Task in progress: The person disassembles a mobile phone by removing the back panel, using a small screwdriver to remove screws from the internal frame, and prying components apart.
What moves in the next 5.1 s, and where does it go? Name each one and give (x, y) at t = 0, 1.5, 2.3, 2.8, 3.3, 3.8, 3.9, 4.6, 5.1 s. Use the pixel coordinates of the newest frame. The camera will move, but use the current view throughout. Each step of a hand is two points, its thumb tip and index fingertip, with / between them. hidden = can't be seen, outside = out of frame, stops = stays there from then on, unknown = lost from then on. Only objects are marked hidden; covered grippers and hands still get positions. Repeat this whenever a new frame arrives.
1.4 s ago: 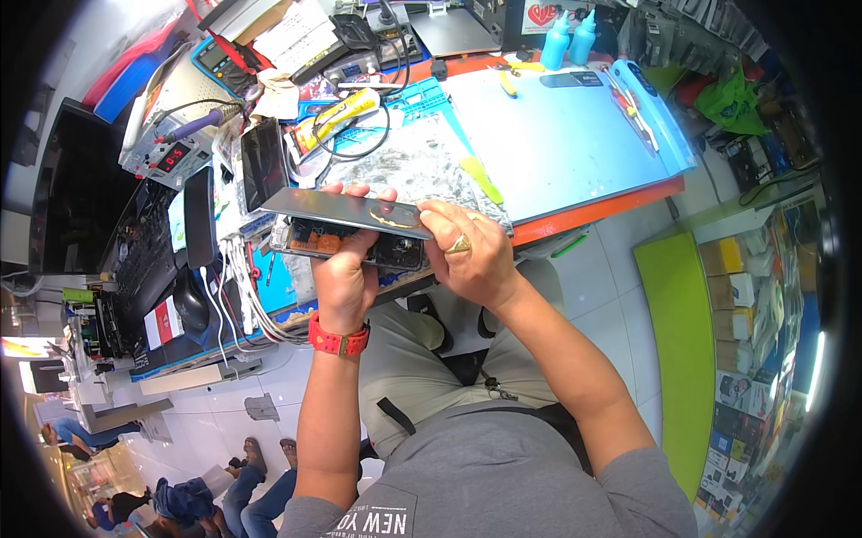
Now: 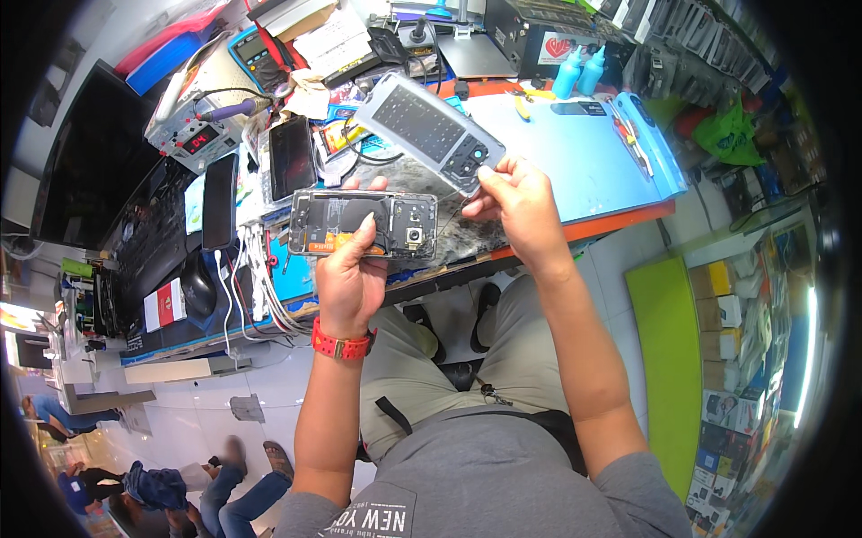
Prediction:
opened phone body with exposed internals: (364, 225) (369, 291) (378, 320) (382, 322) (382, 325) (358, 322) (363, 322) (363, 340) (339, 352)
gray phone back panel: (430, 134) (374, 95) stops
left hand: (363, 218)/(355, 180) (362, 285)/(365, 253) (360, 298)/(389, 277) (353, 294)/(389, 275) (356, 304)/(388, 278) (324, 305)/(352, 275) (324, 305)/(359, 275) (312, 321)/(363, 296) (288, 337)/(334, 309)
right hand: (481, 167)/(484, 176) (448, 311)/(445, 295) (430, 391)/(433, 393) (508, 351)/(518, 330) (452, 375)/(446, 366) (438, 448)/(438, 442) (464, 396)/(464, 395) (490, 339)/(489, 343) (506, 323)/(499, 331)

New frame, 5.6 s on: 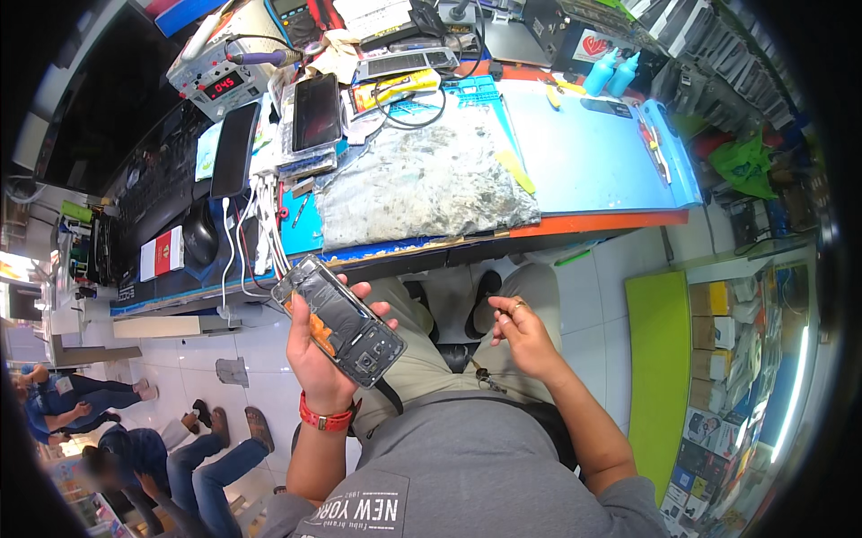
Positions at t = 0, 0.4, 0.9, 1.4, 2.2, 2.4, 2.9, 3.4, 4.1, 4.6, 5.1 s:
opened phone body with exposed internals: (338, 320) (333, 321) (333, 317) (337, 312) (413, 203) (420, 188) (405, 190) (419, 180) stops
yellow-green plastic pry tool: (516, 171) (516, 171) (516, 171) (516, 171) (507, 116) (483, 81) (488, 86) stops
small silver screwdriver: hidden hidden hidden hidden hidden hidden (642, 119) hidden hidden (655, 104) (496, 121)
left hand: (289, 299)/(339, 277) (287, 299)/(335, 276) (287, 296)/(335, 274) (295, 291)/(339, 267) (390, 195)/(397, 194) (398, 188)/(408, 188) (377, 203)/(411, 213) (445, 246)/(436, 210) (434, 230)/(431, 199) stops
right hand: (499, 315)/(489, 301) (469, 300)/(470, 299) (460, 308)/(466, 308) (477, 305)/(482, 299) (519, 126)/(526, 110) (485, 92)/(481, 73) (658, 157)/(654, 154) (624, 101)/(625, 103) (636, 105)/(634, 104) (672, 83)/(675, 93) (514, 91)/(515, 94)

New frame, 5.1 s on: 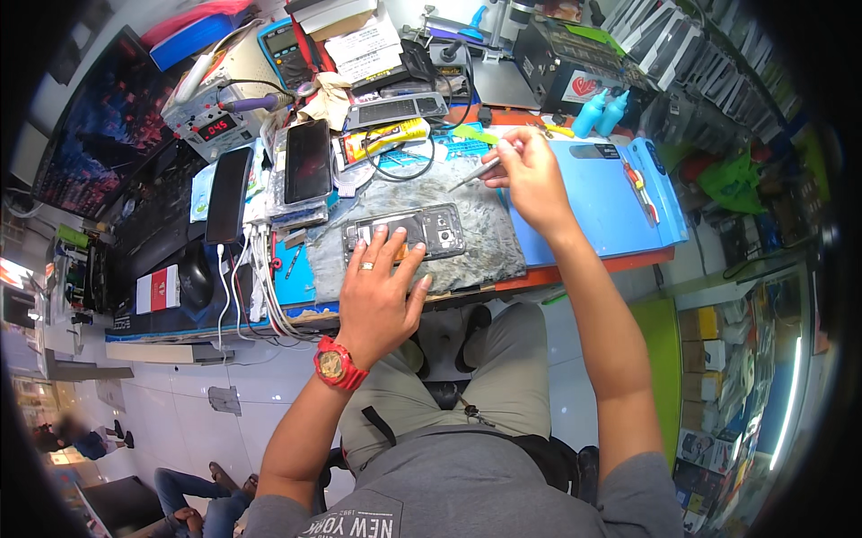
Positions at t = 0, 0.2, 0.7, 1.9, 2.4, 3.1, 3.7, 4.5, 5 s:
small silver screwdriver: (481, 171) (483, 157) (520, 212) (441, 235) (412, 173) (409, 155) (458, 202) (452, 216) (451, 219)
right hand: (498, 141)/(499, 143) (503, 127)/(503, 132) (534, 191)/(536, 190) (431, 246)/(432, 217) (434, 241)/(446, 241) (420, 166)/(418, 160) (452, 217)/(459, 166) (448, 224)/(452, 212) (435, 228)/(444, 201)

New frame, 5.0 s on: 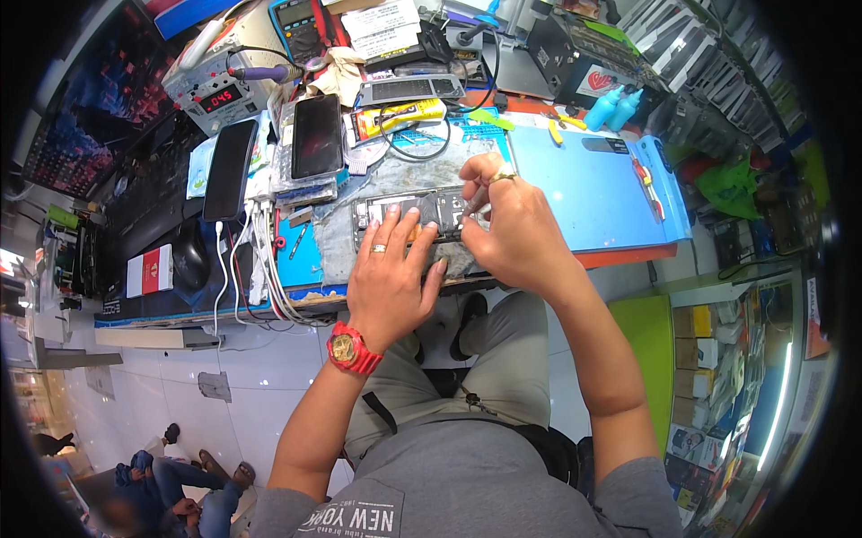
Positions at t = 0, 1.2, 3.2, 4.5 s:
small silver screwdriver: (475, 199) (476, 197) (477, 173) (469, 171)
right hand: (456, 208)/(468, 181) (463, 205)/(472, 174) (459, 181)/(471, 153) (452, 180)/(464, 153)

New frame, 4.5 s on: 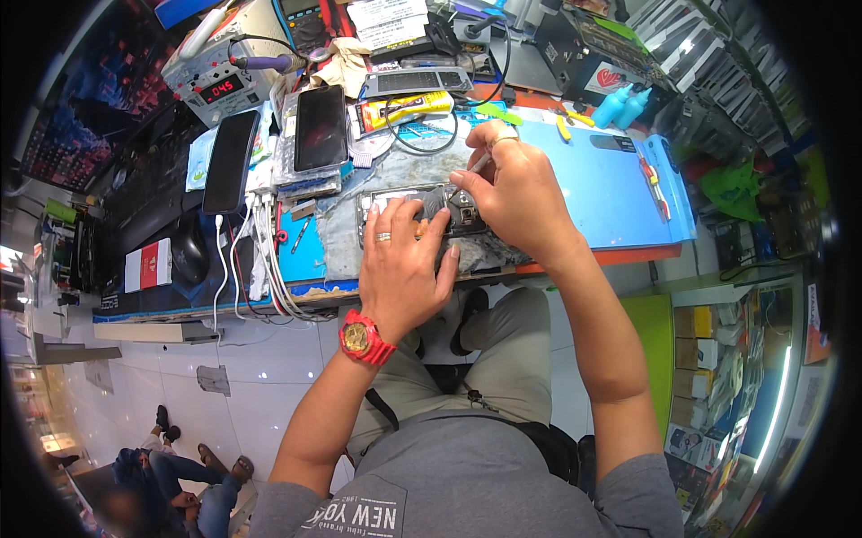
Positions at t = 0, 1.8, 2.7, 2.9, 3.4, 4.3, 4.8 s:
small silver screwdriver: (478, 165) (472, 156) (479, 154) (481, 155) (487, 153) (509, 158) (494, 158)
right hand: (460, 174)/(473, 147) (459, 156)/(471, 132) (473, 156)/(479, 140) (476, 156)/(482, 137) (484, 156)/(489, 135) (500, 162)/(508, 140) (478, 160)/(490, 138)

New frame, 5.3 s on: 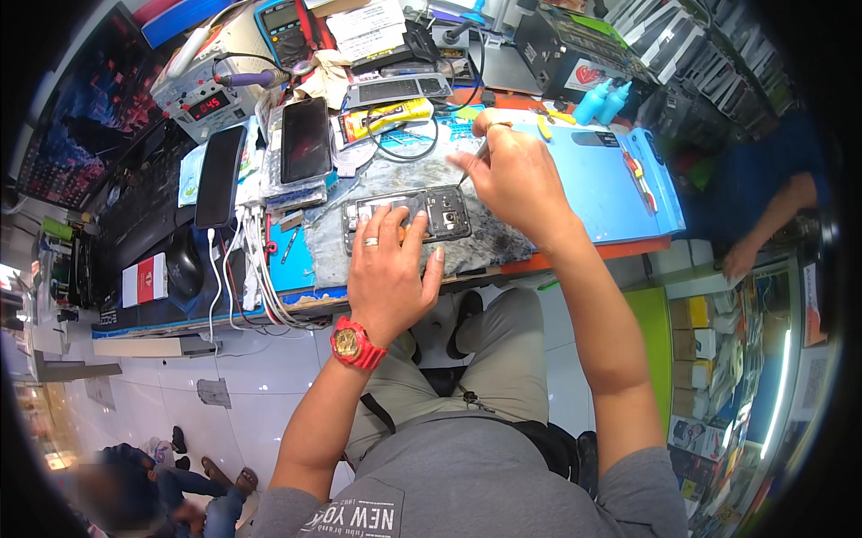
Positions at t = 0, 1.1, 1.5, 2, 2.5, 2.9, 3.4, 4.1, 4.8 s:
small silver screwdriver: (477, 157) (486, 160) (499, 186) (484, 193) (488, 182) (485, 188) (494, 185) (503, 201) (501, 202)
right hand: (458, 161)/(471, 135) (478, 166)/(483, 140) (485, 194)/(492, 167) (461, 199)/(473, 185) (475, 184)/(483, 167) (478, 188)/(487, 167) (476, 192)/(489, 169) (489, 207)/(496, 184) (487, 208)/(496, 187)

